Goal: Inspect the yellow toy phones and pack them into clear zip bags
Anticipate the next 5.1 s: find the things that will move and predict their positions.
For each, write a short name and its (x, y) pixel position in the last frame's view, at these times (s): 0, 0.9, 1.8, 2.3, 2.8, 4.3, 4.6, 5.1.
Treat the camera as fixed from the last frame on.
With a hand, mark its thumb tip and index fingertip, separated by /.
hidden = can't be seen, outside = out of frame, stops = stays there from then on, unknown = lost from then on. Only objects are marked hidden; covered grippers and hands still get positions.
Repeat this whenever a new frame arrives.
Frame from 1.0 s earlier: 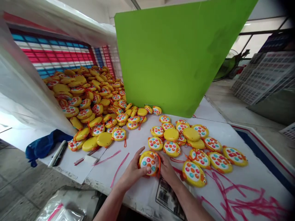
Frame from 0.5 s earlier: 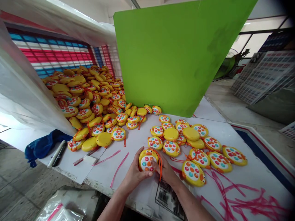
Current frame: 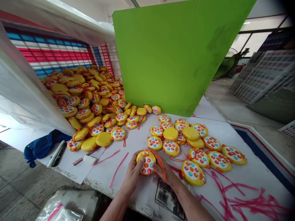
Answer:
yellow toy phone: (147, 162) (148, 164) (188, 152) stops
yellow toy phone: (118, 134) (118, 134) (135, 141) (148, 159) (149, 161) (147, 162) (150, 157) (185, 138)
left hand: (144, 157)/(145, 152) (144, 158)/(146, 154) (138, 148)/(136, 137) (146, 156)/(145, 146) (155, 171)/(143, 146) (143, 157)/(145, 151) (144, 154)/(144, 146) (113, 137)/(110, 130)
right hand: (153, 163)/(149, 149) (150, 163)/(149, 151) (154, 156)/(151, 148) (154, 156)/(150, 149) (153, 158)/(151, 151) (152, 159)/(148, 151) (158, 152)/(155, 146) (157, 154)/(151, 149)

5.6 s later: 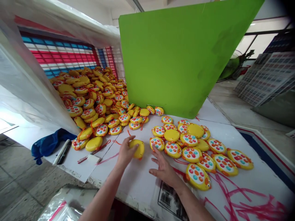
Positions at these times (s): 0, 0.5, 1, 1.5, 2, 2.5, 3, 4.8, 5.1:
yellow toy phone: (137, 149) (153, 156) (150, 159) (150, 162) (150, 162) (150, 162) (150, 161) (190, 138) (190, 138)
yellow toy phone: hidden hidden hidden hidden hidden (214, 106) (214, 106) hidden (167, 153)
left hand: (137, 144)/(135, 137) (149, 155)/(148, 146) (149, 158)/(147, 148) (152, 160)/(146, 148) (146, 157)/(147, 150) (150, 161)/(147, 150) (149, 155)/(149, 151) (149, 166)/(153, 163) (140, 162)/(144, 160)
right hand: (150, 171)/(152, 148) (159, 156)/(156, 148) (156, 160)/(154, 148) (158, 157)/(154, 148) (153, 162)/(152, 149) (158, 157)/(153, 149) (156, 157)/(152, 151) unknown

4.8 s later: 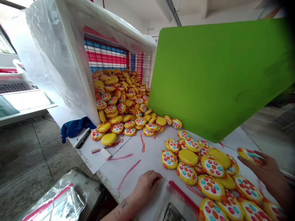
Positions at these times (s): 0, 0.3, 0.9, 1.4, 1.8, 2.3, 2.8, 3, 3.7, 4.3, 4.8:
yellow toy phone: hidden (184, 174) (151, 188) (151, 188) (151, 188) (151, 188) (151, 188) (151, 186) (157, 198) stops
black marker pen: (83, 139) (83, 139) (87, 137) (87, 135) (104, 141) outside outside (218, 218) (193, 211) (187, 209) (187, 209)
left hand: (158, 180)/(164, 180) (151, 173)/(156, 172) (92, 140)/(85, 136) (85, 138)/(85, 139) (105, 147)/(106, 140) outside outside (159, 209)/(149, 210) (160, 206)/(155, 203) stops

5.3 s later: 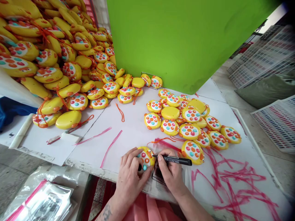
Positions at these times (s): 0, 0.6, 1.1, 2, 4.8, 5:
black marker pen: (173, 159) (173, 159) (174, 159) (174, 160) (124, 157) (110, 145)
left hand: (147, 166)/(144, 166) (148, 166)/(143, 166) (148, 166)/(143, 167) (148, 166)/(144, 166) (110, 156)/(114, 154) (104, 150)/(106, 146)
right hand: (160, 156)/(160, 157) (161, 157)/(160, 158) (161, 157)/(160, 157) (161, 157)/(160, 157) (144, 165)/(140, 151) (140, 167)/(135, 145)

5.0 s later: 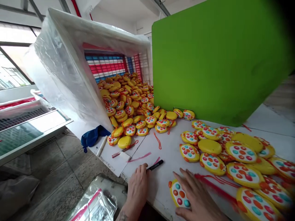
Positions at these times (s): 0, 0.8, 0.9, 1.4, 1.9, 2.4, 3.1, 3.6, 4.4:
yellow toy phone: (182, 195) (229, 137) stops
yellow toy phone: (124, 142) (130, 139) (135, 139) (196, 192) (192, 192) (190, 187) outside stops
yellow toy phone: (163, 123) (163, 123) (163, 123) (163, 123) (163, 123) (163, 123) (164, 121) (177, 127) (187, 144)
left hand: (148, 171)/(149, 167) (135, 139)/(132, 136) (140, 140)/(137, 135) (194, 181)/(194, 176) (207, 209)/(186, 167) (190, 176)/(184, 162) (167, 127)/(166, 120) (180, 140)/(181, 133) (192, 145)/(181, 133)
right hand: (181, 203)/(174, 173) (196, 185)/(189, 168) (194, 188)/(188, 170) (211, 184)/(206, 174) (208, 189)/(200, 175) (203, 194)/(202, 170) (235, 162)/(228, 155) (203, 151)/(198, 146) (201, 149)/(195, 144)

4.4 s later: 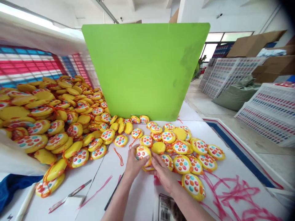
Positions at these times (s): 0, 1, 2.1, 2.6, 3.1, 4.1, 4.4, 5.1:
yellow toy phone: (143, 155) (158, 155) (183, 138) stops
yellow toy phone: (137, 133) (137, 133) (138, 136) (140, 135) (142, 131) (162, 157) (161, 159) (161, 161)
left hand: (147, 155)/(138, 145) (150, 148)/(152, 141) (140, 138)/(135, 132) (138, 138)/(135, 137) (146, 135)/(138, 128) (165, 165)/(154, 143) (159, 155)/(155, 147) (161, 155)/(158, 151)
right hand: (153, 158)/(150, 153) (161, 151)/(160, 147) (158, 159)/(156, 157) (159, 161)/(156, 159) (161, 161)/(158, 160) (169, 153)/(163, 146) (168, 154)/(162, 147) (164, 157)/(160, 150)

